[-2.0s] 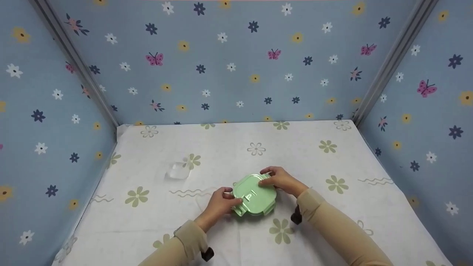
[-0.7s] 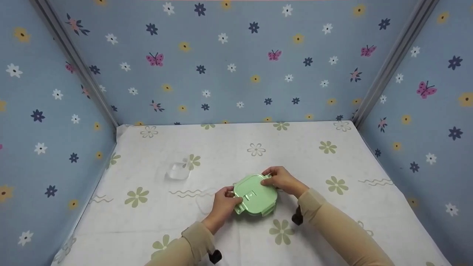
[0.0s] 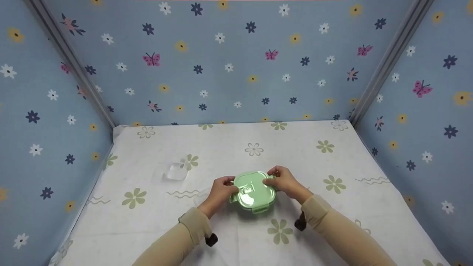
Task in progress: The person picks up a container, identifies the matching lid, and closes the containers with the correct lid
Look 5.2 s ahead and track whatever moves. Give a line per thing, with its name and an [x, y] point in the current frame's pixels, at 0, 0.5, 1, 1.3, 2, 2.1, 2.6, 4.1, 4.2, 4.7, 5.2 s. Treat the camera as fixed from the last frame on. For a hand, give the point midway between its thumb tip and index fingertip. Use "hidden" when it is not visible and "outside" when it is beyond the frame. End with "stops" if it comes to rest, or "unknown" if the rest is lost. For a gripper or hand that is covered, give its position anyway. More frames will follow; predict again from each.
left hand: [232, 181] [233, 181] [233, 184] [233, 185] [234, 184] [235, 184] [239, 180] [246, 181] stops
right hand: [260, 176] [262, 179] [263, 182] [263, 183] [263, 184] [263, 184] [265, 184] stops

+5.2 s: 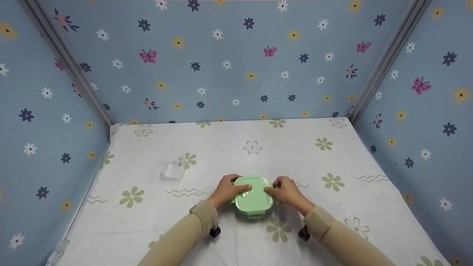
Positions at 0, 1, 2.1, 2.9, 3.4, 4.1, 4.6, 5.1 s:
left hand: [244, 180] [244, 180] [243, 180] [243, 180] [240, 176] [236, 181] [235, 185] [233, 187]
right hand: [264, 185] [264, 186] [263, 186] [260, 178] [259, 173] [254, 175] [250, 178] [250, 179]

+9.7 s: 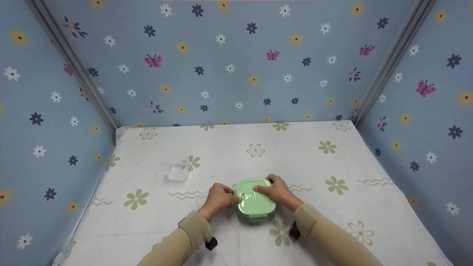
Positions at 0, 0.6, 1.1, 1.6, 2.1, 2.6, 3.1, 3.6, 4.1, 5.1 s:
right hand: [253, 183] [254, 182] [254, 182] [254, 183] [254, 183] [256, 182] [259, 183] [263, 186] [263, 188] [265, 182]

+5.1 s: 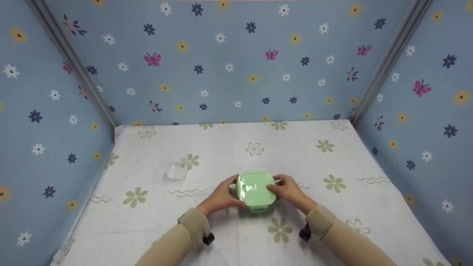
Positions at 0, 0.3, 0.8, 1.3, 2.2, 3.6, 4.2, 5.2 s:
food container with green clip lid: [256, 190] [259, 182] [263, 173] [264, 168] stops
left hand: [238, 186] [241, 179] [245, 170] [247, 165] [248, 165] [240, 164] [235, 166] [223, 170]
right hand: [263, 180] [266, 173] [271, 164] [273, 159] stops

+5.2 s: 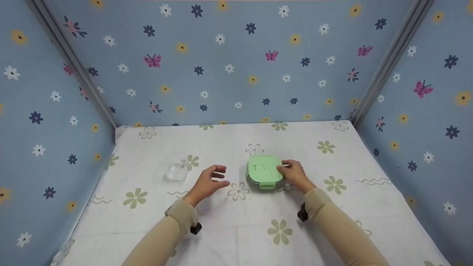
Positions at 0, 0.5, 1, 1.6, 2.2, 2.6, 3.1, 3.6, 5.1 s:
left hand: [223, 172] [218, 173] [210, 172] [199, 169] [182, 162] [175, 160] [171, 157] [168, 159] [176, 157]

